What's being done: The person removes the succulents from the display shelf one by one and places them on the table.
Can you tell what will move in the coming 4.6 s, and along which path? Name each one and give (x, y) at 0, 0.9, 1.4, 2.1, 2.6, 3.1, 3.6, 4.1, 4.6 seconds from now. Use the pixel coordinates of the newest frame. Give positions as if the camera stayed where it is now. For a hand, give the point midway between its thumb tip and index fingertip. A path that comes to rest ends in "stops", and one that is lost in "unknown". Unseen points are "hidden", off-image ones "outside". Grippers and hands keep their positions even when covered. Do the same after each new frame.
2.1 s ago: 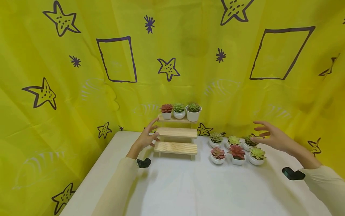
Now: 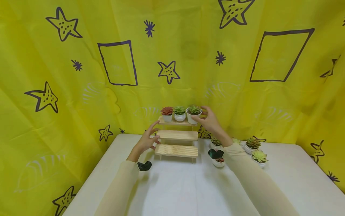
green succulent in large tapered white pot: (194, 115) (193, 115) (193, 116) (196, 118) (200, 127) (209, 139) (217, 153) (222, 166) (224, 174)
right hand: (199, 111) (198, 111) (198, 111) (201, 115) (205, 124) (214, 137) (222, 151) (227, 164) (229, 172)

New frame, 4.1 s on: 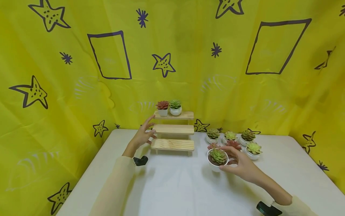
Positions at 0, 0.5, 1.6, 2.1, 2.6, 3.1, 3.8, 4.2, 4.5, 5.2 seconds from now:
green succulent in large tapered white pot: (218, 160) (221, 167) (221, 170) (221, 171) (221, 172) (220, 178) stops
right hand: (223, 157) (225, 165) (225, 168) (226, 168) (226, 166) (228, 158) (219, 140) (205, 127) (196, 120) (185, 107)

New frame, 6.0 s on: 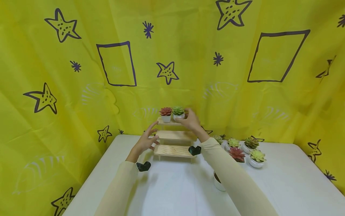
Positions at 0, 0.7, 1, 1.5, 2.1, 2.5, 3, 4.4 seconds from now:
light green succulent in small round white pot: (178, 114) (179, 114) (179, 114) (179, 114) (181, 113) (183, 114) (190, 119) (232, 147)
right hand: (182, 114) (182, 115) (182, 115) (182, 115) (183, 115) (186, 115) (194, 120) (237, 149)

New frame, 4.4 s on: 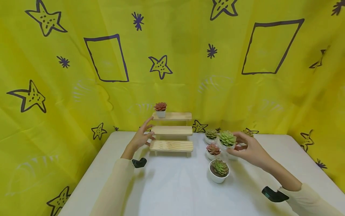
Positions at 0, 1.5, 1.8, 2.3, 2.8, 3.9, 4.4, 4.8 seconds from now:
light green succulent in small round white pot: (227, 141) (240, 168) stops
right hand: (232, 142) (244, 169) (244, 170) (245, 170) (245, 170) (247, 168) (250, 156) (241, 141)

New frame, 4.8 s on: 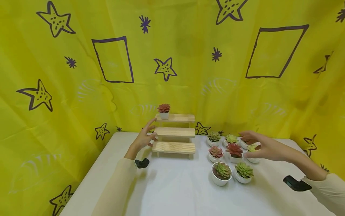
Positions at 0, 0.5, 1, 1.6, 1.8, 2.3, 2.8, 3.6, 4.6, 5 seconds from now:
red succulent in square white pot: (164, 111) (164, 111) (164, 111) (164, 111) (164, 111) (164, 111) (164, 111) (164, 111) (176, 112) (187, 117)
right hand: (244, 144) (221, 127) (201, 118) (182, 111) (177, 111) (171, 111) (167, 112) (168, 111) (181, 113) (192, 117)

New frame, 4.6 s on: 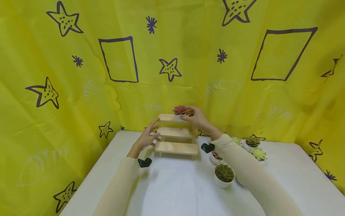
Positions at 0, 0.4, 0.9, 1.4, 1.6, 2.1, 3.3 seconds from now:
red succulent in square white pot: (180, 113) (190, 117) (206, 126) (229, 135) (239, 139) (258, 152) (271, 176)
right hand: (184, 113) (196, 118) (210, 126) (234, 135) (245, 139) (264, 151) (274, 176)

